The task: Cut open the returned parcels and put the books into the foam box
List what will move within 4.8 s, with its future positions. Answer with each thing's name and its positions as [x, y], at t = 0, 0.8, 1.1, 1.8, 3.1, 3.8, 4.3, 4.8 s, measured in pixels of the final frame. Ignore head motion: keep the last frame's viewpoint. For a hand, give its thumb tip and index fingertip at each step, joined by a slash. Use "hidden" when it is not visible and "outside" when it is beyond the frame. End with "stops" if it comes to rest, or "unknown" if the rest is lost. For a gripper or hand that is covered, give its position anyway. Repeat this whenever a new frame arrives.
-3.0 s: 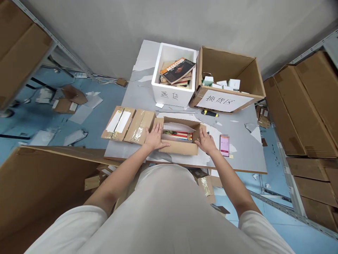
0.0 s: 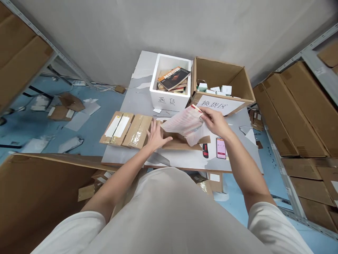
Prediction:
larger cardboard parcel box: [180, 142] [172, 131] stops
book with American flag cover: [186, 123] [178, 106] [164, 101] [202, 116] [192, 141] [193, 131] [194, 132] [188, 137]
white foam wrapping sheet: [183, 125] [180, 104] [171, 98] [145, 110] [143, 108] stops
left hand: [173, 137]/[160, 118] [169, 114]/[167, 114] [155, 107]/[156, 110] [135, 110]/[136, 103] [172, 149]/[175, 142] [172, 146]/[170, 142] [173, 146]/[172, 142] [185, 156]/[188, 155]
right hand: [202, 116]/[195, 108] [193, 121]/[197, 107] [199, 121]/[200, 108] [209, 135]/[212, 129] [219, 118]/[213, 107] [211, 114]/[206, 107] [214, 111]/[208, 108] [203, 121]/[198, 116]

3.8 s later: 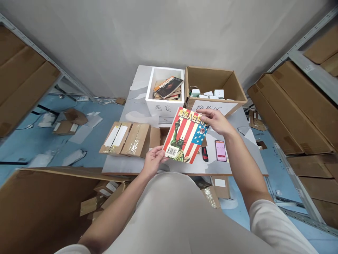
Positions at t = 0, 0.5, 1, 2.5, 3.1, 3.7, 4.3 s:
larger cardboard parcel box: [157, 137] [157, 137] [157, 137] [157, 137] [157, 137] [177, 141] [179, 145]
book with American flag cover: [186, 135] [187, 137] [182, 142] [172, 91] [165, 88] stops
left hand: [165, 151]/[165, 148] [167, 152]/[167, 148] [179, 160]/[183, 160] [143, 144]/[146, 143] [156, 160]/[152, 155] [162, 157]/[162, 156] [167, 152]/[165, 145]
right hand: [199, 118]/[195, 112] [202, 115]/[197, 112] [191, 125]/[188, 121] [186, 83]/[185, 82] [180, 96]/[181, 90] unknown

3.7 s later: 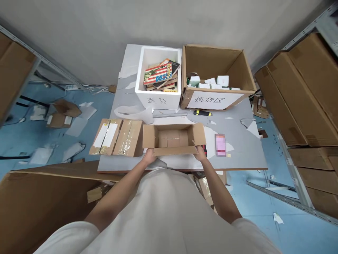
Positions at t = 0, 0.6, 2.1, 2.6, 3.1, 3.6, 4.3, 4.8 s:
larger cardboard parcel box: [174, 139] [177, 140] [183, 133] [239, 180] [205, 183] stops
white foam wrapping sheet: [134, 113] [134, 113] [156, 127] [223, 149] [241, 200] [209, 189] hidden hidden
small taped cardboard parcel: [128, 138] [128, 138] [128, 138] [128, 138] [128, 138] [128, 138] [132, 138] [161, 139]
left hand: [159, 155]/[158, 154] [163, 151]/[161, 143] [164, 139]/[163, 140] [219, 187]/[217, 181] [239, 218]/[239, 209] [159, 155]/[156, 150] [123, 151]/[126, 150] [146, 148]/[144, 139]

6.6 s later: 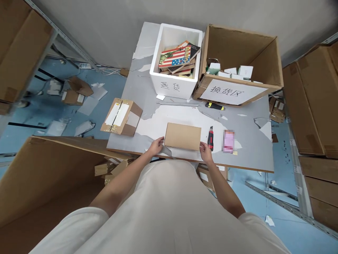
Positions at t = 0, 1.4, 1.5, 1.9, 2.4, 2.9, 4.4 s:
red and black utility knife: [211, 138] [211, 138] [211, 138] [211, 138] [211, 138] [211, 138] [203, 122]
left hand: [164, 145]/[165, 137] [171, 142]/[170, 133] [170, 141]/[170, 134] [169, 137]/[169, 133] [165, 147]/[166, 140] [168, 140]/[166, 133] [175, 138]/[177, 135]
right hand: [199, 148]/[199, 142] [197, 145]/[197, 137] [196, 145]/[196, 138] [199, 139]/[197, 138] [196, 152]/[197, 142] [199, 140]/[196, 140] [202, 133]/[200, 120]

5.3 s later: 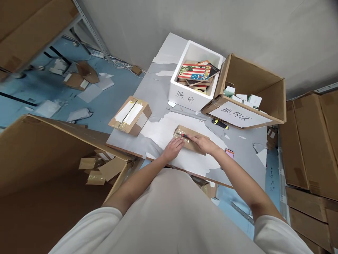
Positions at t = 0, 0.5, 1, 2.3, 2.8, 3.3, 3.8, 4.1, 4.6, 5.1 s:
red and black utility knife: [189, 138] [189, 138] [212, 149] [214, 155] [213, 154] [214, 159] [223, 165] [212, 153] [209, 133] [202, 163]
left hand: [181, 147]/[186, 144] [180, 145]/[185, 144] [179, 146]/[185, 144] [186, 152]/[189, 130] [186, 151]/[189, 130] [187, 149]/[189, 130] [188, 147]/[188, 129] [183, 129]/[182, 127] [180, 150]/[176, 151] [187, 131]/[186, 124]
right hand: [197, 142]/[187, 135] [199, 144]/[187, 136] [225, 153]/[210, 145] [218, 161]/[215, 152] [216, 160]/[213, 151] [218, 164]/[214, 155] [226, 169]/[221, 163] [215, 154]/[211, 151] [209, 134]/[207, 132] [205, 164]/[202, 162]

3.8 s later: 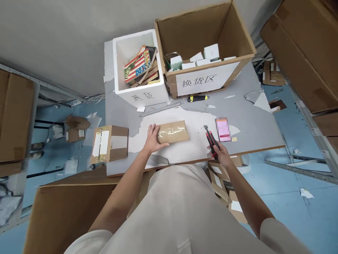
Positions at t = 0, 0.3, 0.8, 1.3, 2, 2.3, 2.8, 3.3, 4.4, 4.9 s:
small taped cardboard parcel: [173, 132] [170, 133] [168, 137] [168, 136] [163, 136] [165, 135] [167, 134] [167, 138] [164, 138] [164, 139]
red and black utility knife: [211, 140] [195, 134] [179, 118] [188, 151] [184, 121] [189, 130] [189, 138] [191, 141] [184, 135] [184, 132]
left hand: [168, 143]/[160, 126] [154, 128]/[154, 127] [160, 151]/[159, 153] [158, 128]/[156, 121] [149, 145]/[143, 140] [153, 146]/[147, 129] [162, 149]/[155, 129] [162, 149]/[155, 132] [152, 148]/[151, 138] [150, 144]/[150, 142]
right hand: [212, 145]/[210, 138] [196, 135]/[194, 133] [178, 119]/[179, 118] [189, 151]/[189, 149] [184, 124]/[184, 122] [189, 134]/[190, 129] [190, 141]/[191, 133] [195, 146]/[190, 139] [181, 138]/[185, 136] [180, 136]/[184, 135]

